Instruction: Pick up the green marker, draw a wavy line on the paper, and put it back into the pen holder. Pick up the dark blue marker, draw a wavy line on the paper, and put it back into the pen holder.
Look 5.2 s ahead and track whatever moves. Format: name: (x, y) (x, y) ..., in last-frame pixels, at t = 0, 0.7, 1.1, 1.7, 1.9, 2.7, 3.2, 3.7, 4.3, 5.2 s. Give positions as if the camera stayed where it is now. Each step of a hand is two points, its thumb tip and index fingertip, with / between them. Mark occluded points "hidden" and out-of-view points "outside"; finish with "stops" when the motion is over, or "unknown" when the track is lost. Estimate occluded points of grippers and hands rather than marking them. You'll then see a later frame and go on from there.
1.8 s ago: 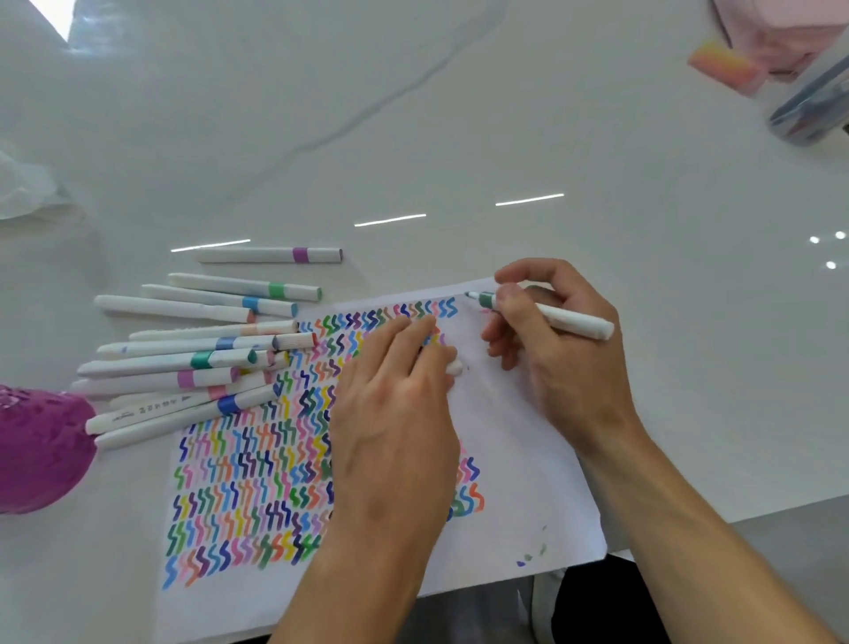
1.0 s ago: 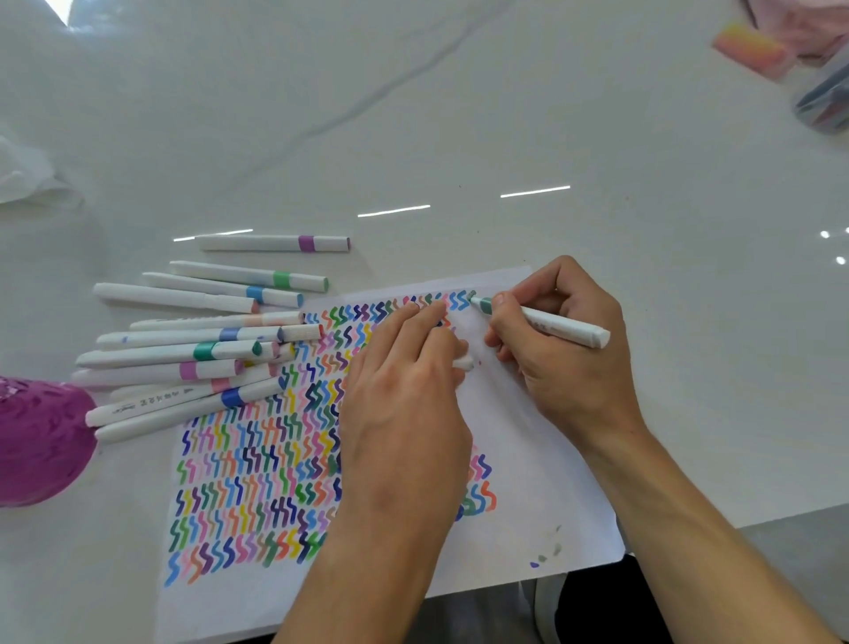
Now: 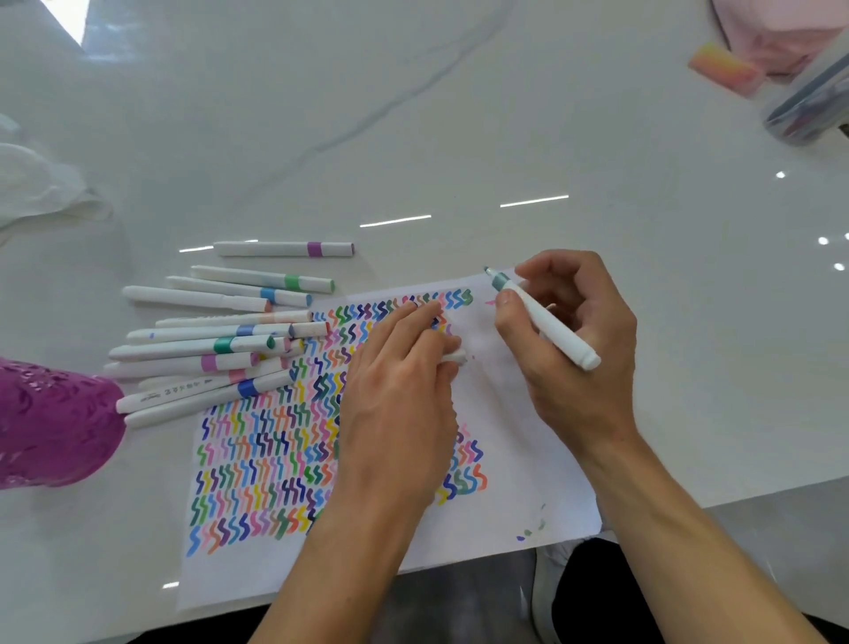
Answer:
white marker with grey-green band: (544, 319) (575, 321) (586, 333) (538, 333) (536, 321) (496, 330) (311, 318) (157, 303) outside outside
white marker with dark blue band: (210, 400) (210, 400) (210, 400) (210, 400) (210, 400) (210, 400) (210, 400) (210, 400) (210, 400) (266, 380)
left hand: (446, 364)/(451, 342) (422, 351)/(431, 321) (427, 358)/(459, 329) (427, 355)/(470, 360) (444, 361)/(476, 378) (426, 358)/(448, 365) (322, 323)/(311, 304) (49, 362)/(27, 282) outside (245, 401)/(241, 361)
right hand: (505, 292)/(523, 280) (563, 314)/(541, 314) (565, 318)/(552, 328) (512, 332)/(509, 336) (514, 324)/(504, 326) (476, 342)/(455, 339) (443, 351)/(430, 345) (398, 366)/(386, 361) (356, 368)/(334, 376) (410, 353)/(392, 356)

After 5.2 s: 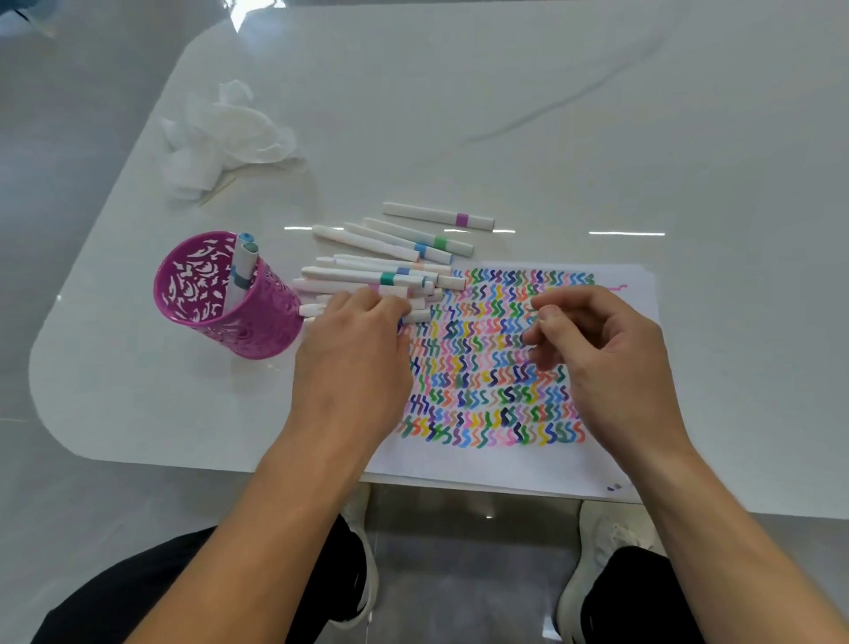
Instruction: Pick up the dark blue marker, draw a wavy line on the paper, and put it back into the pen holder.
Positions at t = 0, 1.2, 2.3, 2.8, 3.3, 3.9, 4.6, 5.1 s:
white marker with dark blue band: (409, 316) (501, 293) (637, 360) (654, 361) (667, 331) (698, 291) (673, 303) (668, 304)
left hand: (407, 319)/(406, 290) (496, 297)/(508, 263) (590, 332)/(598, 344) (575, 324)/(599, 325) (565, 297)/(570, 281) (558, 325)/(569, 312) (558, 325)/(563, 313) (560, 323)/(562, 314)
right hand: (549, 306)/(536, 304) (577, 326)/(564, 326) (596, 349)/(610, 369) (603, 338)/(673, 387) (659, 311)/(644, 302) (662, 274)/(647, 294) (631, 281)/(636, 289) (626, 280)/(632, 288)

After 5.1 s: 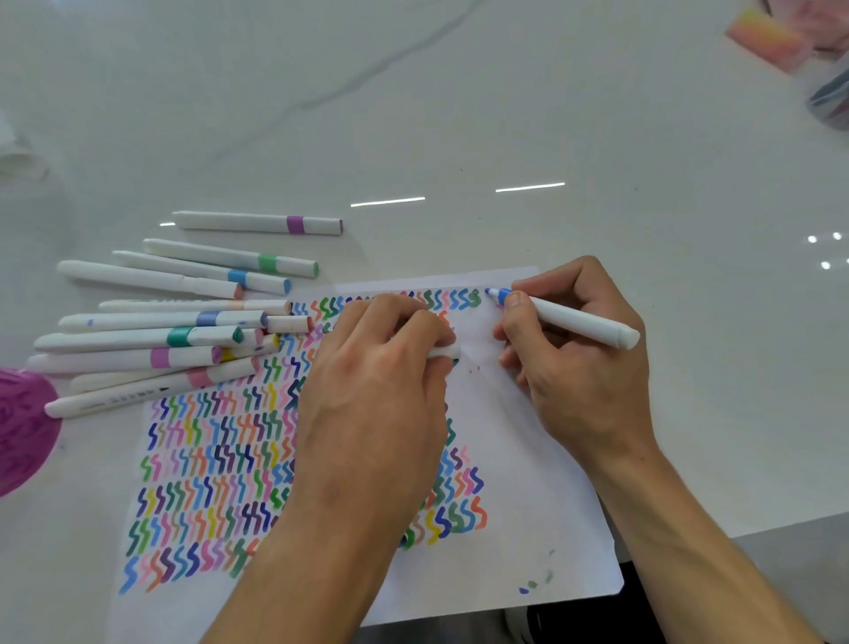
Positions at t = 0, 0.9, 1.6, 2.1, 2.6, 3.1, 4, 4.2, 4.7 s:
white marker with dark blue band: (564, 317) (573, 324) (579, 325) (591, 329) (553, 360) (516, 352) (394, 322) (244, 312) outside
left hand: (440, 355)/(441, 343) (433, 358)/(436, 347) (440, 353)/(441, 340) (443, 345)/(446, 327) (424, 380)/(453, 363) (398, 373)/(435, 374) (343, 343)/(337, 332) (261, 333)/(224, 315) outside
right hand: (511, 289)/(520, 297) (515, 295)/(523, 309) (529, 291)/(554, 274) (536, 316)/(521, 298) (498, 359)/(483, 358) (470, 358)/(449, 359) (469, 342)/(459, 334) (487, 327)/(479, 339) (465, 323)/(458, 341)

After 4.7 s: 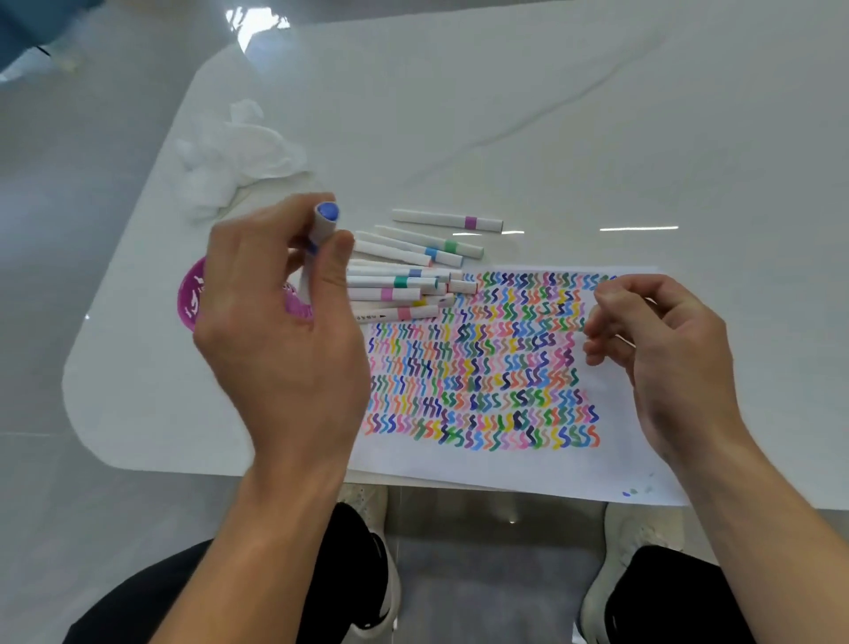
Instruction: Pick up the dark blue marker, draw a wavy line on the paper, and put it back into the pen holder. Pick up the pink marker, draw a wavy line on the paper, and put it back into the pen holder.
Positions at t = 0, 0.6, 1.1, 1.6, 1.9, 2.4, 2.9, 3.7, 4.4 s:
white marker with dark blue band: (314, 252) (230, 263) (264, 276) (264, 286) (257, 296) stops
white marker with pink band: (378, 315) (378, 315) (378, 315) (378, 315) (378, 315) (415, 317) (422, 332) (560, 301) (657, 334)
left hand: (334, 233)/(330, 202) (198, 252)/(182, 202) (257, 268)/(261, 235) (283, 296)/(265, 242) (383, 292)/(392, 254) (402, 305)/(401, 294) (408, 325)/(409, 320) (565, 301)/(575, 292) (613, 320)/(631, 290)
right hand: (604, 286)/(599, 295) (573, 284)/(565, 293) (573, 284)/(564, 290) (570, 287)/(564, 294) (599, 288)/(593, 294) (630, 292)/(623, 296) (627, 295)/(619, 300) (579, 303)/(561, 290) (620, 322)/(614, 315)

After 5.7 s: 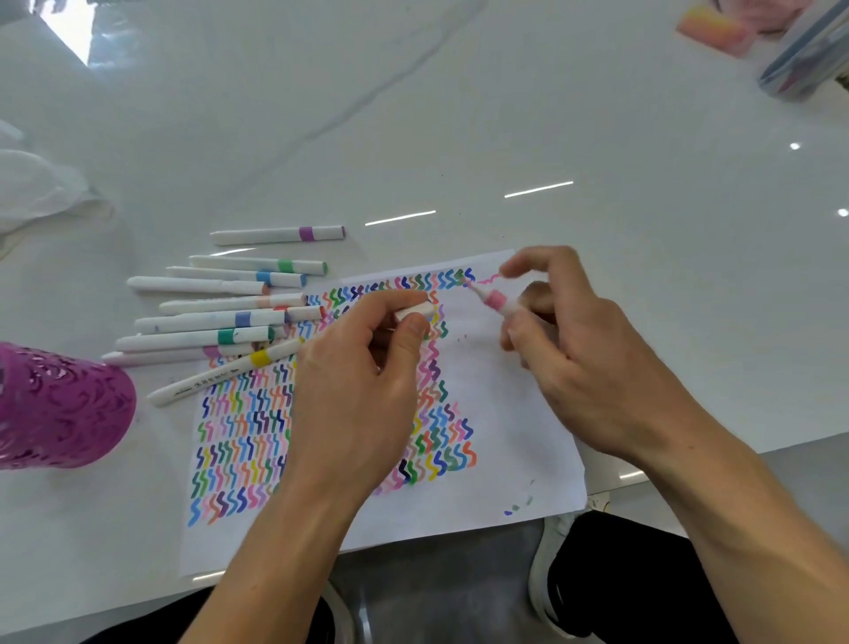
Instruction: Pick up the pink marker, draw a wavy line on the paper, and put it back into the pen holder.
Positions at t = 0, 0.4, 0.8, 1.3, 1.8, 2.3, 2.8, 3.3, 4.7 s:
white marker with pink band: (520, 319) (499, 258) (565, 281) (545, 290) (536, 290) (544, 295) (581, 280) (549, 280) (430, 309)
left hand: (427, 310)/(437, 293) (438, 316)/(446, 297) (441, 349)/(455, 331) (442, 350)/(449, 335) (443, 347)/(450, 333) (441, 348)/(448, 333) (441, 344)/(445, 330) (430, 320)/(438, 313) (378, 341)/(385, 330)
right hand: (510, 306)/(504, 273) (523, 281)/(505, 243) (527, 248)/(515, 269) (493, 269)/(517, 277) (487, 269)/(515, 278) (486, 278)/(518, 289) (531, 252)/(550, 249) (518, 273)/(495, 282) (404, 297)/(390, 309)

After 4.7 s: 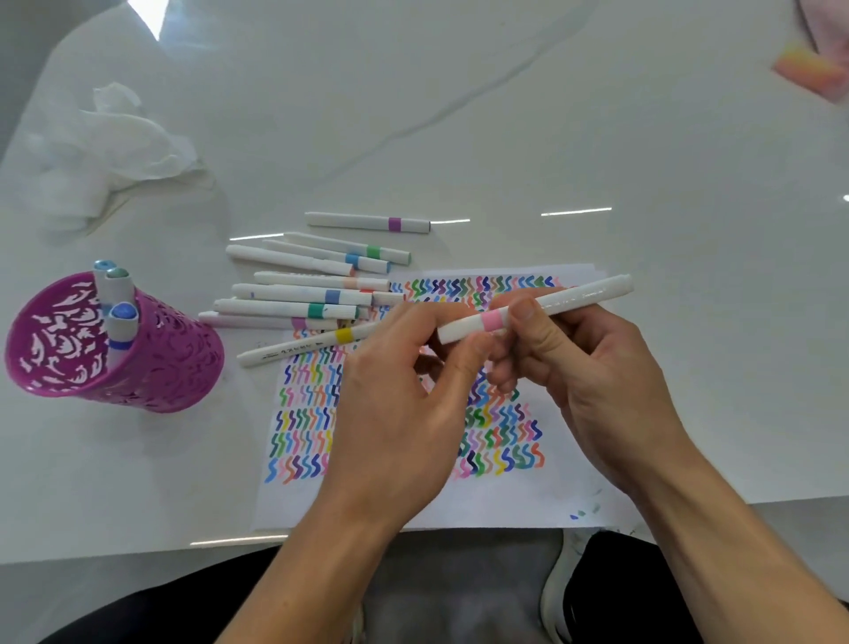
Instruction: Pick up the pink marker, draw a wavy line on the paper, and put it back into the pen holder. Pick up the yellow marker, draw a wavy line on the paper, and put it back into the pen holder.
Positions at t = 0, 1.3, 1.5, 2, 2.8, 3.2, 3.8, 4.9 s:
white marker with pink band: (535, 308) (110, 286) (121, 303) (118, 319) (115, 342) (115, 342) (115, 342) hidden
white marker with yellow band: (312, 344) (312, 344) (312, 344) (312, 344) (312, 348) (316, 360) (516, 332) (610, 353)
left hand: (486, 331)/(492, 321) (58, 297)/(76, 249) (86, 311)/(108, 263) (183, 331)/(173, 264) (356, 357)/(355, 325) (368, 346)/(364, 325) (507, 313)/(529, 251) (541, 335)/(558, 320)
right hand: (517, 292)/(491, 304) (491, 310)/(494, 288) (486, 310)/(489, 287) (494, 309)/(495, 290) (511, 304)/(514, 284) (521, 308)/(521, 289) (500, 332)/(480, 290) (570, 341)/(598, 367)

